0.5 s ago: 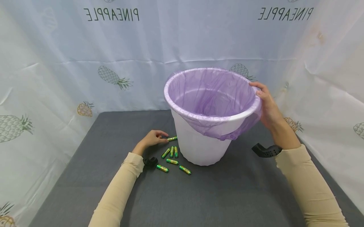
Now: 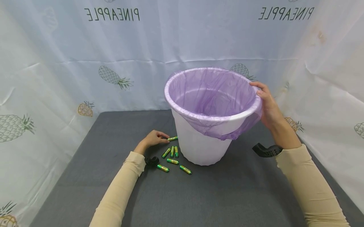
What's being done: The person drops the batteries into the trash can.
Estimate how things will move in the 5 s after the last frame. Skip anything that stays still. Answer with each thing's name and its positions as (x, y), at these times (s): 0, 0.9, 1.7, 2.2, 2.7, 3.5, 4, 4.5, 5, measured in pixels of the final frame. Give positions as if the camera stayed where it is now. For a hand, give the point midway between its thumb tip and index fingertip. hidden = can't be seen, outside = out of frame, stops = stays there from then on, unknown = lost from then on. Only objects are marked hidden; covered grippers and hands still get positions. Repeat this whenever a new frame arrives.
green and yellow battery: (172, 139) (172, 139) (167, 134) (164, 129) (164, 124) (161, 113) (157, 108) (155, 103) (153, 96)
left hand: (168, 141) (167, 140) (162, 135) (159, 131) (159, 126) (154, 115) (151, 111) (148, 105) (145, 99)

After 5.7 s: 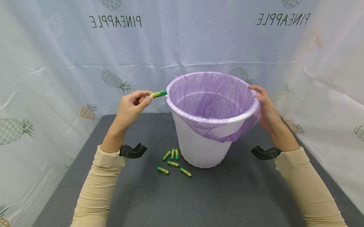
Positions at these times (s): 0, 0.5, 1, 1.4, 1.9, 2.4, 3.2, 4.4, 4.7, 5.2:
green and yellow battery: (159, 94) (168, 93) (174, 93) (177, 96) hidden hidden hidden hidden hidden hidden
left hand: (150, 97) (160, 96) (166, 96) (169, 95) (166, 97) (158, 106) (156, 125) (159, 141) (160, 144) (163, 151)

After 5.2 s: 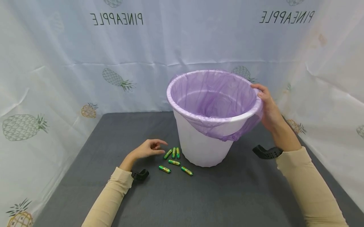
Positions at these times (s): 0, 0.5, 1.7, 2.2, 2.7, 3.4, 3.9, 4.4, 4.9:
green and yellow battery: (168, 154) (168, 154) (167, 154) (167, 153) (166, 151) (162, 141) (160, 137) (159, 132) (159, 128)
left hand: (164, 150) (166, 153) (166, 156) (167, 156) (166, 153) (162, 144) (160, 139) (159, 134) (158, 130)

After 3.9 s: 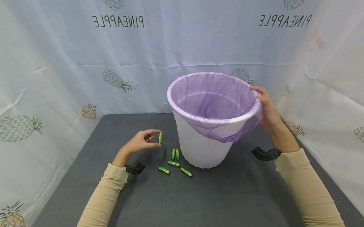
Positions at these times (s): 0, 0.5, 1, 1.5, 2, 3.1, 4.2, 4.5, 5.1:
green and yellow battery: (160, 138) (160, 133) (159, 129) (158, 122) (157, 116) (158, 105) (176, 94) (175, 95) hidden
left hand: (160, 140) (160, 135) (158, 131) (157, 124) (156, 119) (158, 107) (175, 97) (176, 97) (171, 99)

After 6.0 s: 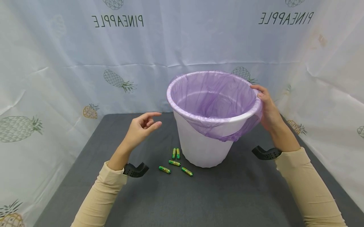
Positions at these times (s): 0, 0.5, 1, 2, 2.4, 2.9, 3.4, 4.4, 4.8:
green and yellow battery: (165, 170) (165, 170) (165, 170) (165, 170) (165, 170) (165, 170) (165, 170) (162, 159) (161, 150)
left hand: (160, 120) (162, 140) (159, 151) (159, 164) (160, 167) (160, 170) (160, 171) (158, 162) (155, 153)

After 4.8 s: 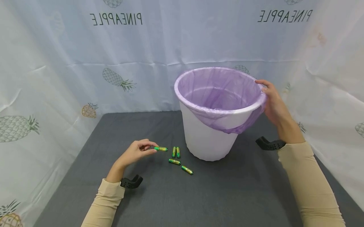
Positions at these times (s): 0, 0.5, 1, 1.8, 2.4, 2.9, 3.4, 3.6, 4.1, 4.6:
green and yellow battery: (161, 149) (161, 137) (159, 124) (159, 107) (164, 99) (170, 94) (180, 92) (183, 91) hidden hidden
left hand: (155, 152) (156, 141) (153, 128) (152, 113) (157, 104) (163, 99) (173, 96) (176, 94) (178, 92) (172, 99)

